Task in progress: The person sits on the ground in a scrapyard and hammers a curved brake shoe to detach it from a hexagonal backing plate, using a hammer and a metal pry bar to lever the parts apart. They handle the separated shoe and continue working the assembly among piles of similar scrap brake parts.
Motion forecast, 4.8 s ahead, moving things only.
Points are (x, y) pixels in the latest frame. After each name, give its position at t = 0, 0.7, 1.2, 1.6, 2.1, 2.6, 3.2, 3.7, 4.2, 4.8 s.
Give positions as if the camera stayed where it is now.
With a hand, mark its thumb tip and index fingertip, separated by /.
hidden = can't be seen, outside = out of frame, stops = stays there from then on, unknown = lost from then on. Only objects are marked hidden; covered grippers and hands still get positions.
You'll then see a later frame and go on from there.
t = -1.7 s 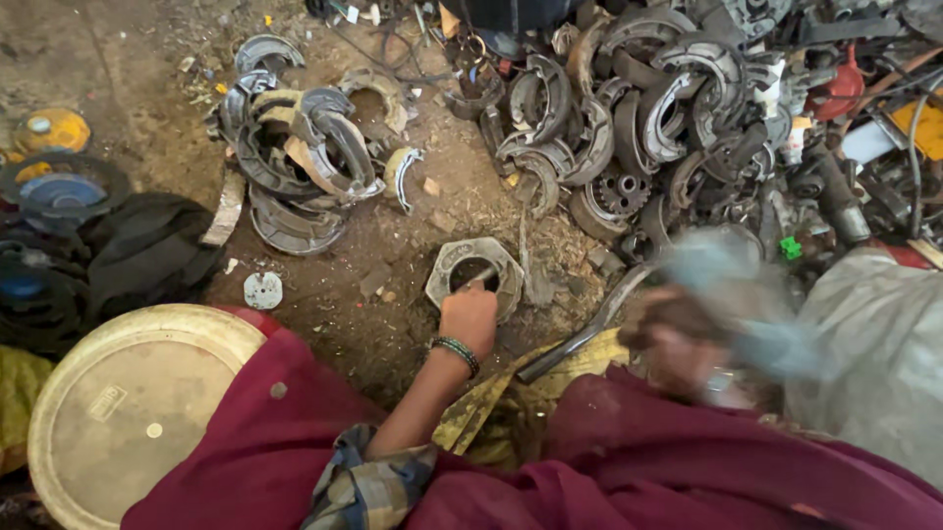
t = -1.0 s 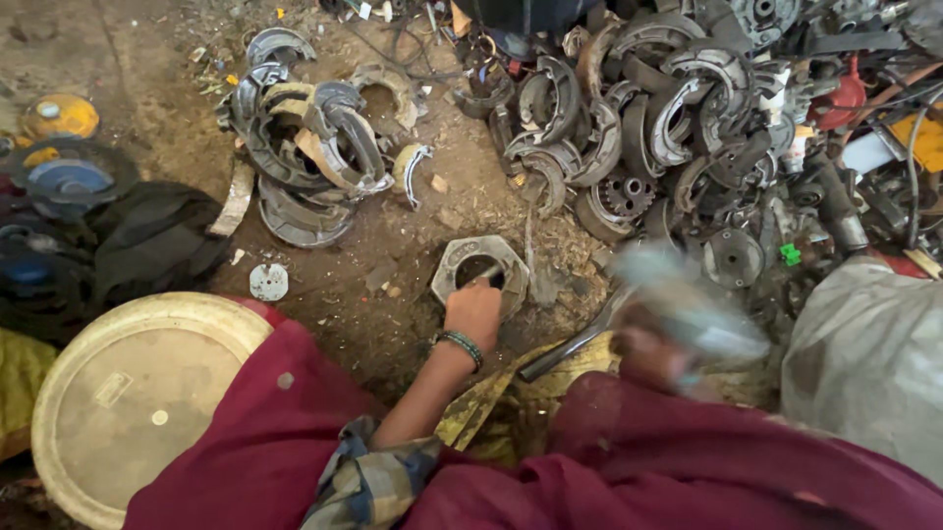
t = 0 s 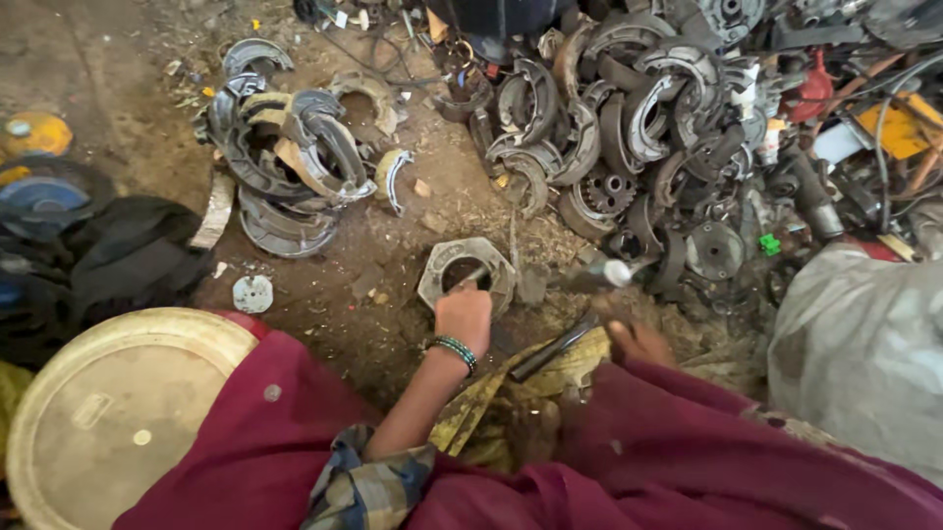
steel-headed hammer: (604, 277) (663, 323) (673, 327) (673, 327) (673, 327) (673, 327) hidden hidden hidden hidden
long curved metal blade: (575, 331) (575, 331) (603, 322) (615, 331) (654, 322) (581, 247) (834, 281) (846, 236) (797, 220) (841, 241)
left hand: (480, 305)/(479, 308) (479, 308)/(467, 278) (464, 311)/(454, 277) (468, 308)/(453, 278) (453, 284)/(449, 275) (452, 282)/(448, 287) (463, 280)/(455, 278) (458, 284)/(458, 285) (461, 286)/(462, 290) (469, 296)/(470, 303)
right hand: (614, 326)/(613, 322) (650, 335)/(655, 323) (546, 338)/(556, 330) (573, 347)/(579, 332) (627, 350)/(625, 363) (574, 353)/(579, 343) (602, 313)/(614, 287) (638, 294)/(646, 284) (641, 290)/(648, 280) (658, 287)/(662, 278)

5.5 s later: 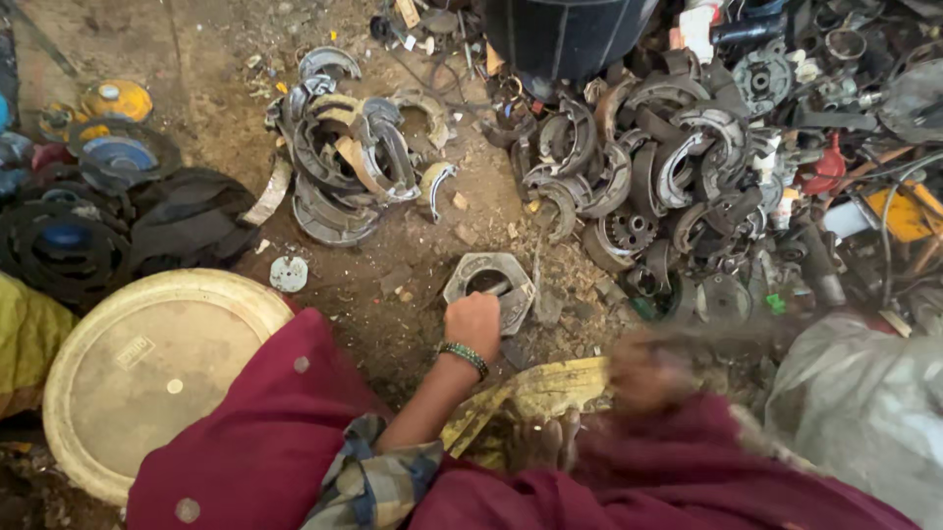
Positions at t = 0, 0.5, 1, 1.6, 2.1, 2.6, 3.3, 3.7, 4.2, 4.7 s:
long curved metal blade: (774, 333) (835, 349) (856, 348) (826, 382) (839, 349) (839, 321) (667, 296) (837, 313) (801, 281) (672, 221)
right hand: (607, 337)/(622, 323) (656, 338)/(664, 323) (668, 350)/(699, 318) (655, 339)/(669, 321) (659, 338)/(663, 323) (665, 332)/(675, 314) (604, 329)/(616, 327) (668, 331)/(674, 328) (650, 323)/(674, 308) (611, 326)/(636, 304)

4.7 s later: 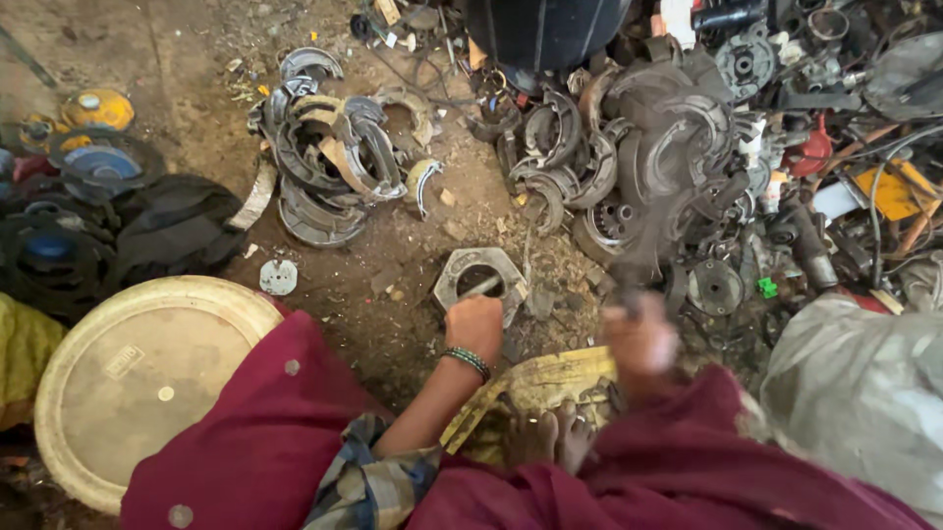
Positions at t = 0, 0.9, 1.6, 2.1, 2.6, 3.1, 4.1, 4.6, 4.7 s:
long curved metal blade: (656, 206) (531, 276) (613, 213) (569, 245) (549, 267) (538, 271) (650, 271) (709, 292) (543, 277)
right hand: (599, 313)/(624, 290) (575, 335)/(588, 324) (594, 319)/(615, 299) (581, 324)/(604, 309) (577, 332)/(599, 309) (570, 337)/(586, 317) (584, 327)/(593, 320) (584, 329)/(592, 311) (657, 322)/(668, 302)

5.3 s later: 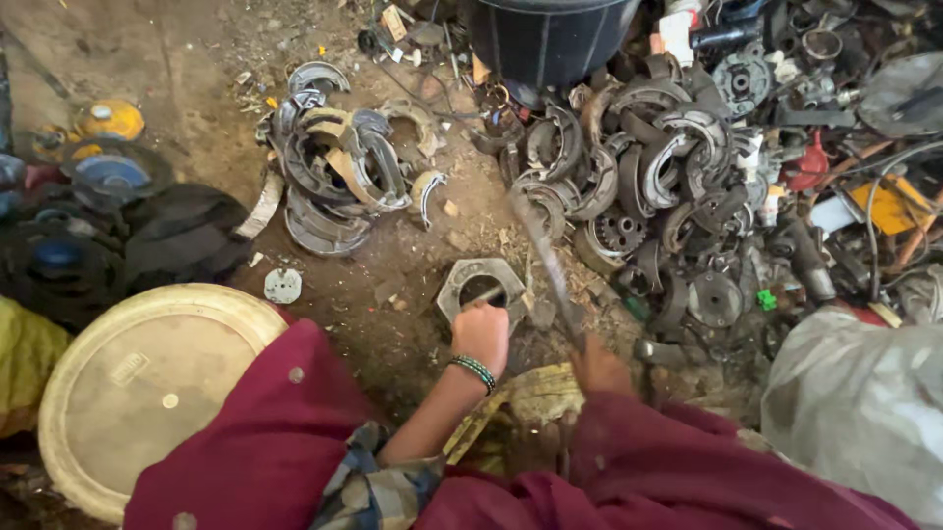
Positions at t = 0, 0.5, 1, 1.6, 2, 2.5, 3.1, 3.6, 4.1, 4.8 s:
long curved metal blade: (550, 268) (562, 291) (568, 293) (616, 281) (829, 328) (809, 283) (795, 328) (798, 314) (749, 311) (555, 288)
right hand: (577, 341)/(596, 327) (588, 345)/(600, 334) (615, 333)/(614, 351) (595, 354)/(604, 344) (654, 350)/(650, 340) (637, 338)/(639, 325) (620, 346)/(627, 334) (628, 352)/(635, 332) (610, 344)/(621, 337) (576, 363)/(595, 345)

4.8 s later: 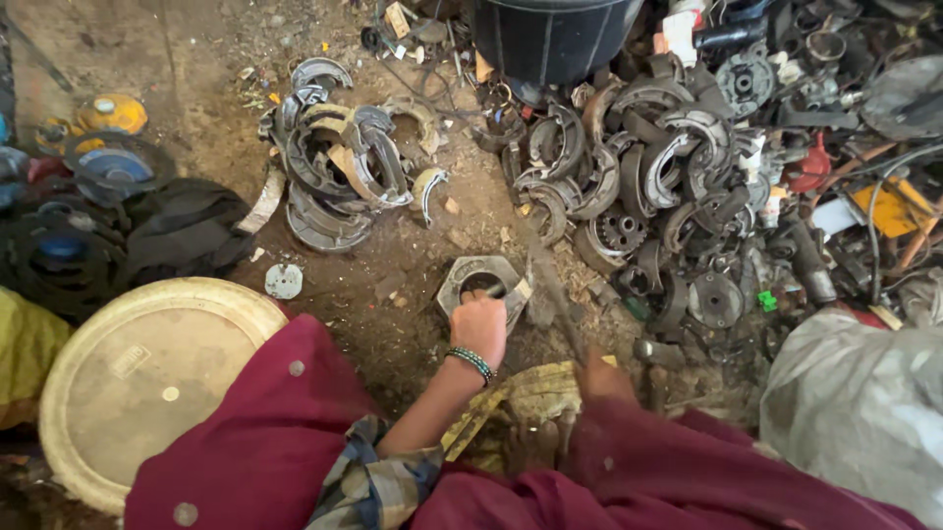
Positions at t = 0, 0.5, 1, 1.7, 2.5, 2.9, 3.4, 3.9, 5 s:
long curved metal blade: (553, 287) (554, 309) (554, 309) (553, 307) (585, 279) (618, 214) (605, 189) (584, 195) (681, 179)
curved brake shoe: (494, 290) (511, 290) (444, 239) (463, 253) (485, 251) stops
left hand: (491, 314)/(487, 316) (521, 308)/(503, 284) (472, 248)/(461, 234) (460, 239)/(455, 239) (484, 246)/(484, 244) (479, 248)/(479, 247) (479, 254)/(472, 252) (480, 258)/(463, 256) (479, 256)/(478, 257)
right hand: (573, 361)/(592, 344) (556, 371)/(577, 357) (553, 372)/(570, 356) (555, 374)/(573, 367) (562, 343)/(585, 323) (573, 317)/(591, 309) (588, 304)/(600, 305) (583, 311)/(600, 305) (611, 293)/(623, 296)

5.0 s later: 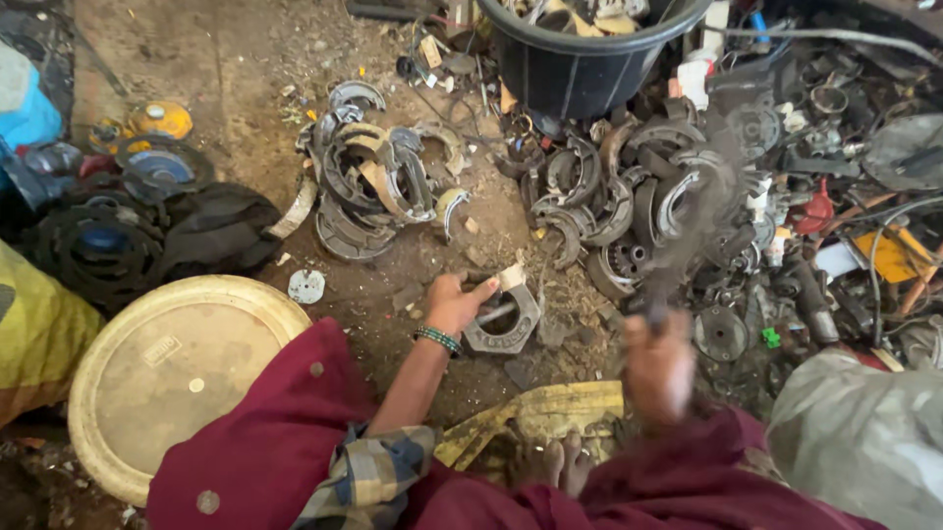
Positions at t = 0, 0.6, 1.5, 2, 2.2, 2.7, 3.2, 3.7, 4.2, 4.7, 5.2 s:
long curved metal blade: (693, 221) (787, 281) (593, 241) (562, 274) (772, 253) (598, 252) (517, 290) (517, 291) (605, 251) (806, 261) (706, 191)
left hand: (497, 281)/(495, 281) (499, 279)/(497, 277) (498, 280)/(492, 277) (498, 282)/(495, 277) (499, 280)/(496, 279) (496, 275)/(494, 275) (493, 274)/(489, 278) (491, 265)/(478, 290) (489, 258)/(485, 286) (486, 264)/(477, 283) (495, 274)/(483, 291)
right hand: (622, 324)/(633, 328) (651, 331)/(657, 323) (591, 338)/(610, 333) (583, 357)/(602, 343) (635, 335)/(644, 331) (576, 357)/(591, 343) (545, 381)/(559, 366) (548, 376)/(557, 359) (581, 347)/(597, 336) (623, 329)/(636, 321) (620, 323)/(634, 312)

